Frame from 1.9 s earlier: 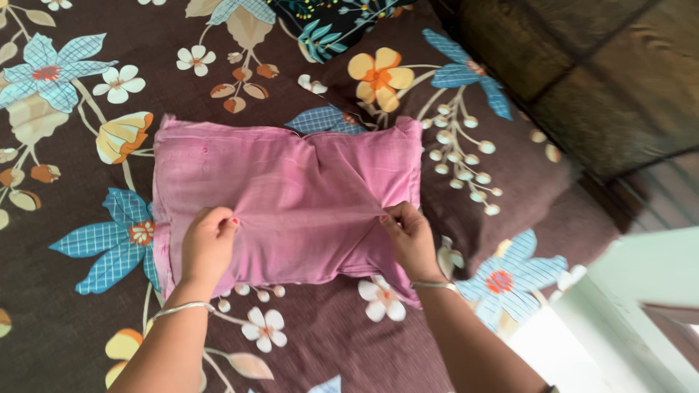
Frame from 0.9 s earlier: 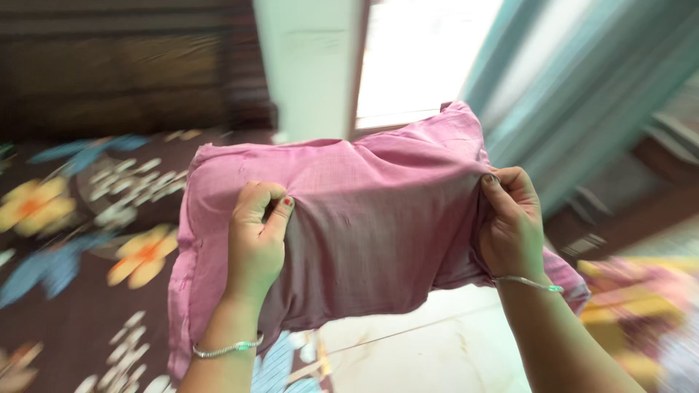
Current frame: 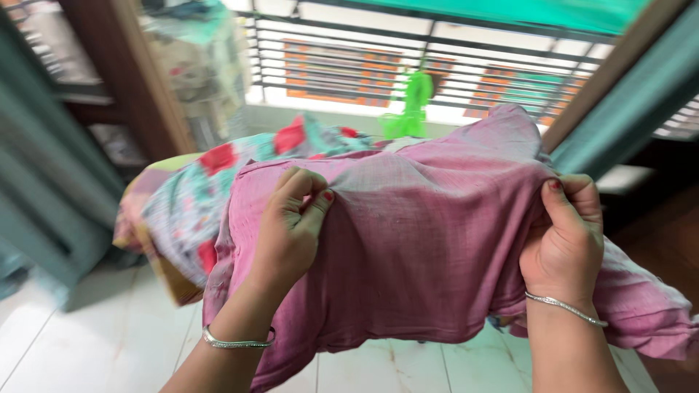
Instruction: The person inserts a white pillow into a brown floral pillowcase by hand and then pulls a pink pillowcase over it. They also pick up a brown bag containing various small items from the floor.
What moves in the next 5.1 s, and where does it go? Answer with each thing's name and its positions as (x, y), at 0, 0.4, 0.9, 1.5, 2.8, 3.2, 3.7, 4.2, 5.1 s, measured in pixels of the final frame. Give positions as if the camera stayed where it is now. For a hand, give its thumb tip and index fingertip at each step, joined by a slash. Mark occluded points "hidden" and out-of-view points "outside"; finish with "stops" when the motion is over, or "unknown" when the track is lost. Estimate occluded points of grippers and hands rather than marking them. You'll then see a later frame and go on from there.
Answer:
pink pillow: (404, 246) (466, 244) (482, 219) (494, 199) hidden hidden hidden hidden hidden
left hand: (330, 194)/(324, 195) (404, 180)/(399, 181) (432, 155)/(428, 156) (459, 176)/(456, 168) outside unknown
right hand: (551, 183)/(560, 185) (645, 210)/(654, 214) (656, 179)/(661, 182) (513, 170)/(515, 163) (133, 228)/(126, 247) outside unknown

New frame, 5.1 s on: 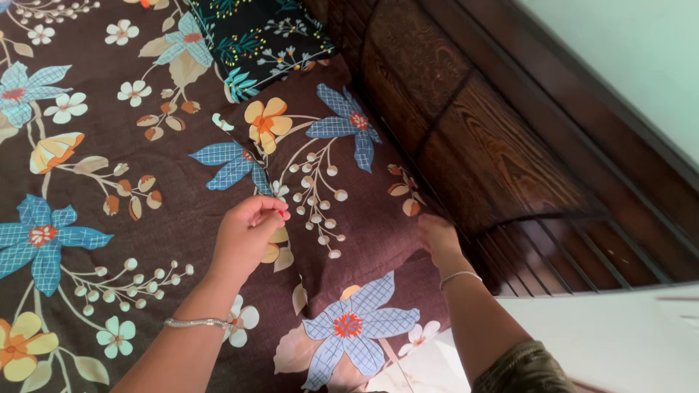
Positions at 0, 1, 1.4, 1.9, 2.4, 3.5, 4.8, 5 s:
white pillow: hidden hidden (12, 226) (30, 191) (30, 191) outside outside outside
brown floral pillowcase: (333, 180) (206, 203) (65, 311) (51, 282) (99, 269) outside outside outside
left hand: (280, 214)/(285, 208) (43, 321)/(64, 307) outside (11, 347)/(24, 340) (11, 329)/(25, 321) outside outside outside
right hand: (423, 219)/(420, 219) (181, 267)/(202, 221) (57, 353)/(66, 323) (165, 282)/(179, 266) (170, 254)/(208, 243) (86, 305)/(72, 306) outside outside

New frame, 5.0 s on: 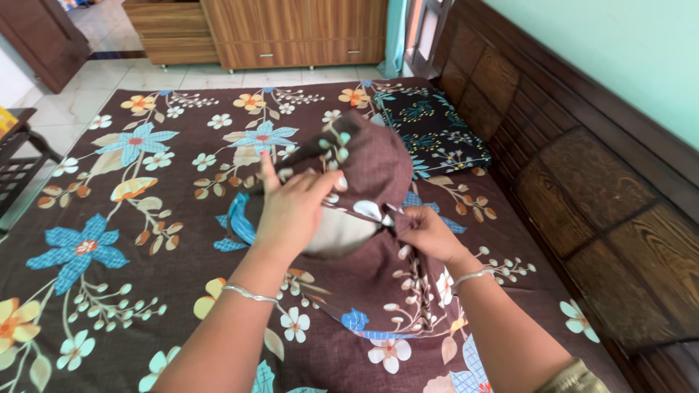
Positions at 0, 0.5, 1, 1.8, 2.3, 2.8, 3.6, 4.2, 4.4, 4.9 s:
white pillow: (341, 231) (373, 234) (385, 248) (399, 228) (447, 221) (440, 202) (469, 261) (469, 261) (469, 261) (470, 251)
brown floral pillowcase: (355, 246) (358, 266) (374, 305) (388, 282) (387, 278) (353, 253) (364, 265) stops
left hand: (316, 195)/(337, 177) (357, 205)/(373, 176) (336, 200)/(350, 185) (319, 208)/(323, 196) (341, 199)/(333, 190) (387, 196)/(365, 169) (410, 293)/(413, 272) (428, 282)/(442, 262) (433, 282)/(452, 268) (460, 279)/(456, 254)
right hand: (399, 234)/(392, 225) (416, 202)/(407, 168) (427, 209)/(419, 173) (441, 220)/(430, 199) (397, 219)/(407, 192) (446, 163)/(452, 150) (451, 294)/(450, 281) (468, 289)/(456, 273) (469, 287)/(461, 260) (462, 267)/(457, 253)

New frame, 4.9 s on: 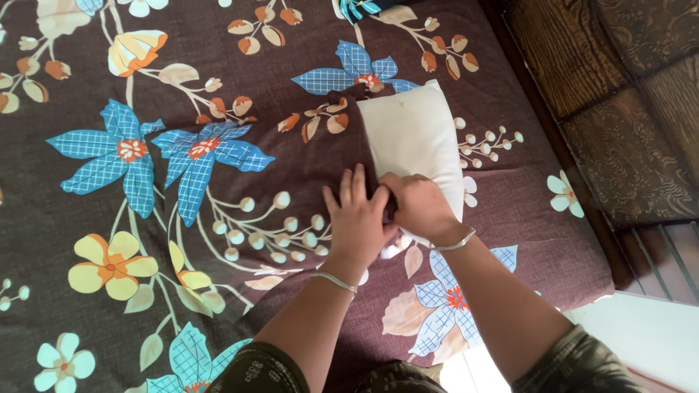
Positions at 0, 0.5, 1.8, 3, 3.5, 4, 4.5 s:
white pillow: (410, 147) (372, 195) (378, 227) (363, 267) (355, 240) (373, 257) (344, 265)
brown floral pillowcase: (278, 196) (242, 189) (248, 202) (204, 242) (188, 257) (196, 268) (208, 299)
left hand: (396, 227)/(386, 191) (266, 253)/(261, 248) (285, 232)/(288, 227) (170, 261)/(173, 245) (209, 296)/(219, 273) (218, 275)/(213, 265) (140, 294)/(138, 287)
right hand: (397, 207)/(388, 187) (423, 231)/(410, 210) (361, 188)/(386, 148) (404, 266)/(399, 241) (292, 277)/(296, 217) (274, 305)/(270, 270) (338, 299)/(337, 287)

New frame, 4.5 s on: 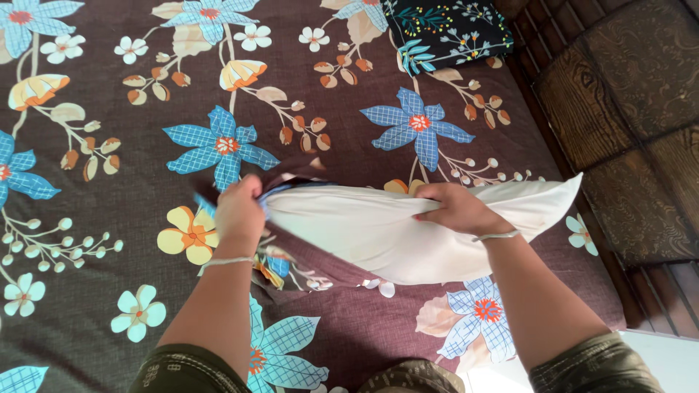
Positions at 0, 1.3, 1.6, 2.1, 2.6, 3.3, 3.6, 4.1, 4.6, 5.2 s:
white pillow: (399, 229) (426, 188) (411, 215) (404, 209) (450, 217) outside hidden hidden hidden hidden
brown floral pillowcase: (278, 240) (241, 230) stops
left hand: (256, 201)/(258, 194) (333, 207)/(331, 196) (355, 207)/(350, 191) (359, 196)/(357, 182) (392, 173)/(391, 173) outside outside unknown
right hand: (416, 220)/(415, 212) (507, 219)/(506, 202) (489, 217)/(494, 197) (469, 232)/(483, 208) (535, 234)/(538, 236) outside unknown

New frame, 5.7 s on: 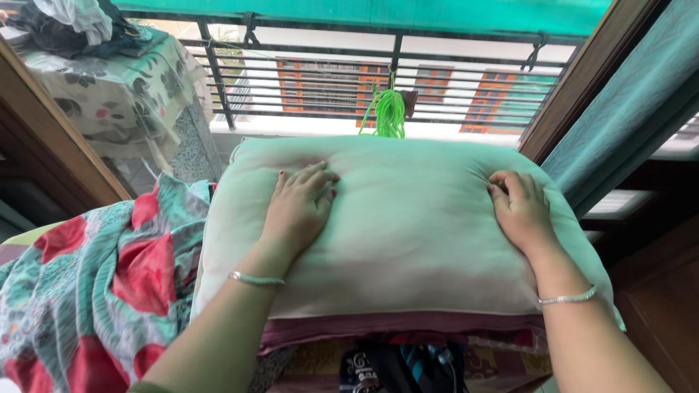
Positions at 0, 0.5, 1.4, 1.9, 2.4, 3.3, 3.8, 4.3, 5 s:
left hand: (331, 196)/(333, 184) (332, 188)/(336, 176) outside unknown
right hand: (493, 194)/(494, 186) (482, 184)/(489, 162) (50, 345)/(34, 344) outside unknown

